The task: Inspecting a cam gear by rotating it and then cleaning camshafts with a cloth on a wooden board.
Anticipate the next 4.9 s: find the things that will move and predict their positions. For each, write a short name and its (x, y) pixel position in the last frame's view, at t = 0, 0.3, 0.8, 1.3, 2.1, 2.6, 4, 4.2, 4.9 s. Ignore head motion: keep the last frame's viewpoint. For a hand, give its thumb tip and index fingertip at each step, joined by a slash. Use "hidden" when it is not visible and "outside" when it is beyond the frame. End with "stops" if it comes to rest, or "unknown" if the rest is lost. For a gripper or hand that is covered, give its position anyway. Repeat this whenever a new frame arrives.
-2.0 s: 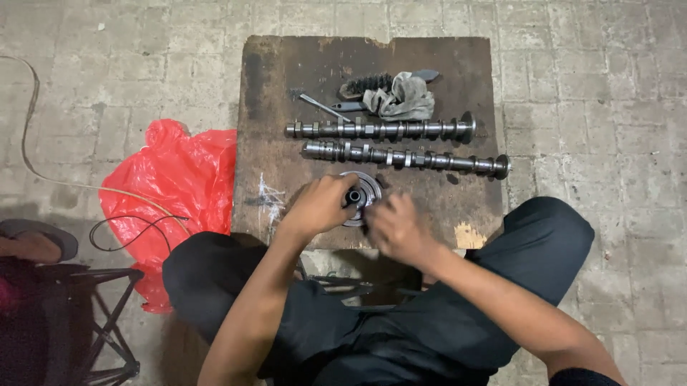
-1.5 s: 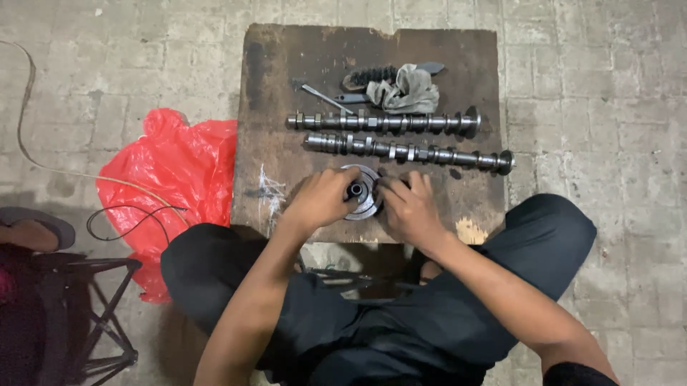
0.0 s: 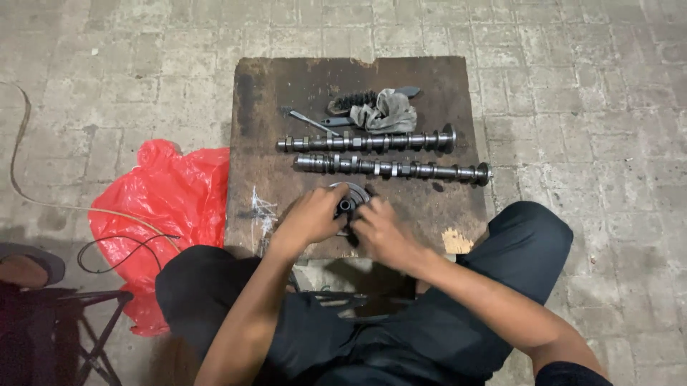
round metal cam gear: (346, 207) (347, 207) (347, 207) (345, 207) (346, 205) (346, 206) (349, 195) stops
small dark piece of sandpaper: (352, 228) (358, 224) (359, 231) (366, 214) (357, 226) (356, 229) (362, 210) stops
right hand: (356, 228)/(356, 226) (362, 225)/(361, 223) (364, 229)/(356, 222) (369, 213)/(367, 211) (359, 223)/(359, 221) (360, 233)/(359, 227) (367, 211)/(371, 211) (371, 202)/(377, 204) (368, 203)/(372, 206)

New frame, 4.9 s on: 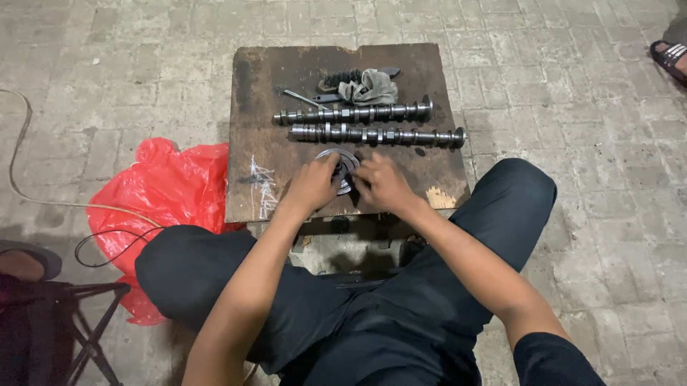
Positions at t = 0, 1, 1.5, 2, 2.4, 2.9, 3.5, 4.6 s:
right hand: (356, 180)/(360, 182) (351, 186)/(358, 192) (358, 171)/(362, 175) (354, 191)/(358, 195) (365, 187)/(361, 184) (358, 187)/(358, 185) (363, 181)/(361, 176) (364, 173)/(361, 168)

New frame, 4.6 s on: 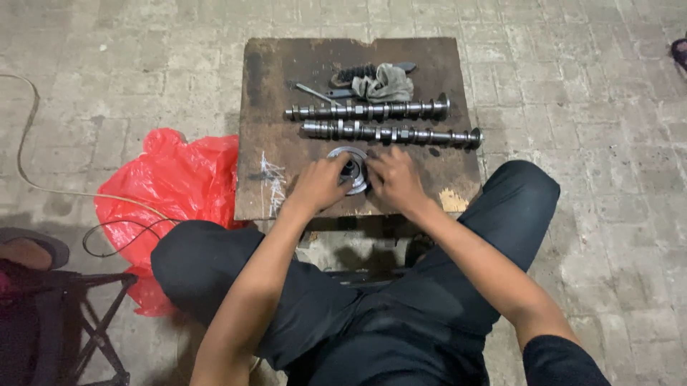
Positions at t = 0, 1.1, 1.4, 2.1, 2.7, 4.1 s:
left hand: (348, 184)/(345, 161) (347, 182)/(345, 163) (345, 184)/(344, 164) (345, 184)/(344, 165) (346, 185)/(344, 167) (341, 189)/(339, 182)
right hand: (370, 172)/(368, 166) (372, 171)/(370, 167) (366, 176)/(370, 177) (369, 181)/(366, 179) (373, 170)/(370, 168) (367, 182)/(372, 186)

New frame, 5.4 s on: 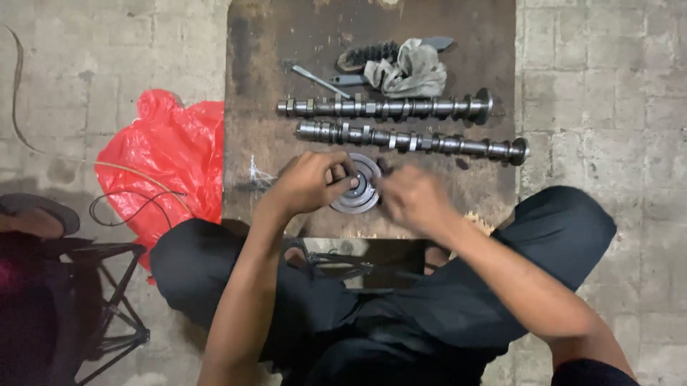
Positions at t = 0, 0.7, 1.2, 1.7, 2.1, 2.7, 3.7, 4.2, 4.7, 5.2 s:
small dark piece of sandpaper: (379, 191) (377, 192) (381, 195) (371, 208) (377, 196) (373, 189) stops
right hand: (384, 188)/(384, 191) (383, 191)/(378, 188) (385, 193)/(386, 190) (378, 220)/(371, 206) (381, 189)/(379, 190) (376, 170)/(371, 173) (373, 170)/(369, 175) (372, 168)/(371, 176) stops

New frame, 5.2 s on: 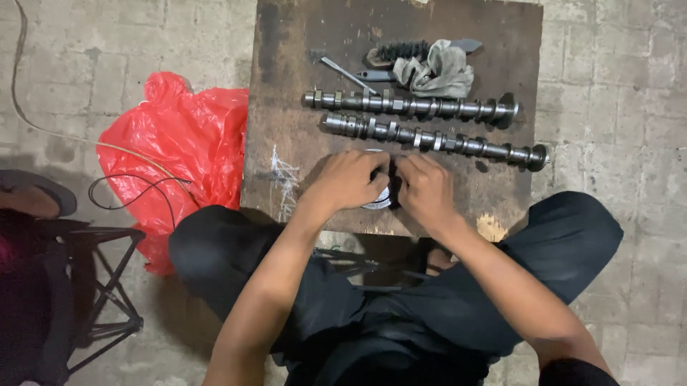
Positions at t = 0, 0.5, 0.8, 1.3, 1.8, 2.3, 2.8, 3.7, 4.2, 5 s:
small dark piece of sandpaper: (395, 182) (393, 185) (394, 187) (389, 179) (390, 190) (384, 197) (391, 189) (382, 198) (394, 184) (408, 170)
left hand: (382, 176)/(384, 164) (380, 174)/(385, 160) (375, 171)/(382, 164) (377, 185)/(366, 173) (367, 182)/(360, 169) (368, 188)/(365, 169) (372, 180)/(367, 167) (368, 182)/(365, 165) (373, 181)/(368, 163) (404, 181)/(402, 174)
right hand: (404, 166)/(401, 174) (401, 175)/(395, 179) (406, 184)/(403, 194) (398, 173)/(398, 176) (398, 180)/(403, 190) (391, 197)/(395, 200) (396, 194)/(392, 194) (388, 199)/(393, 201) (397, 180)/(397, 179) (418, 168)/(407, 163)

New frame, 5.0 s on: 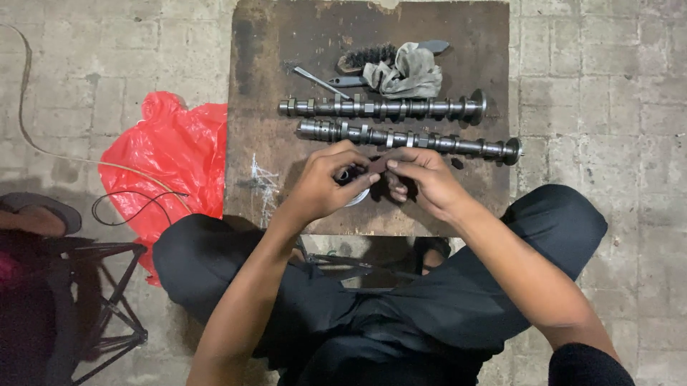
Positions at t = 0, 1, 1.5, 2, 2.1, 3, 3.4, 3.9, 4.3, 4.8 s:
small dark piece of sandpaper: (379, 166) (356, 200) (365, 190) (369, 184) (356, 205) (367, 197) (367, 203) (367, 199) (361, 207) (360, 207)
left hand: (373, 176)/(371, 170) (347, 208)/(346, 160) (348, 211)/(344, 163) (345, 216)/(344, 165) (344, 215)/(344, 163) (345, 205)/(346, 156) (345, 203)/(352, 152) (351, 216)/(350, 159) (334, 206)/(346, 160) (326, 200)/(343, 156)
right hand: (390, 164)/(380, 160) (361, 212)/(358, 207) (368, 192)/(362, 184) (370, 184)/(367, 179) (360, 204)/(361, 200) (369, 194)/(368, 175) (366, 193)/(377, 174) (370, 185)/(378, 178) (359, 190)/(372, 176) (360, 191)/(371, 179)

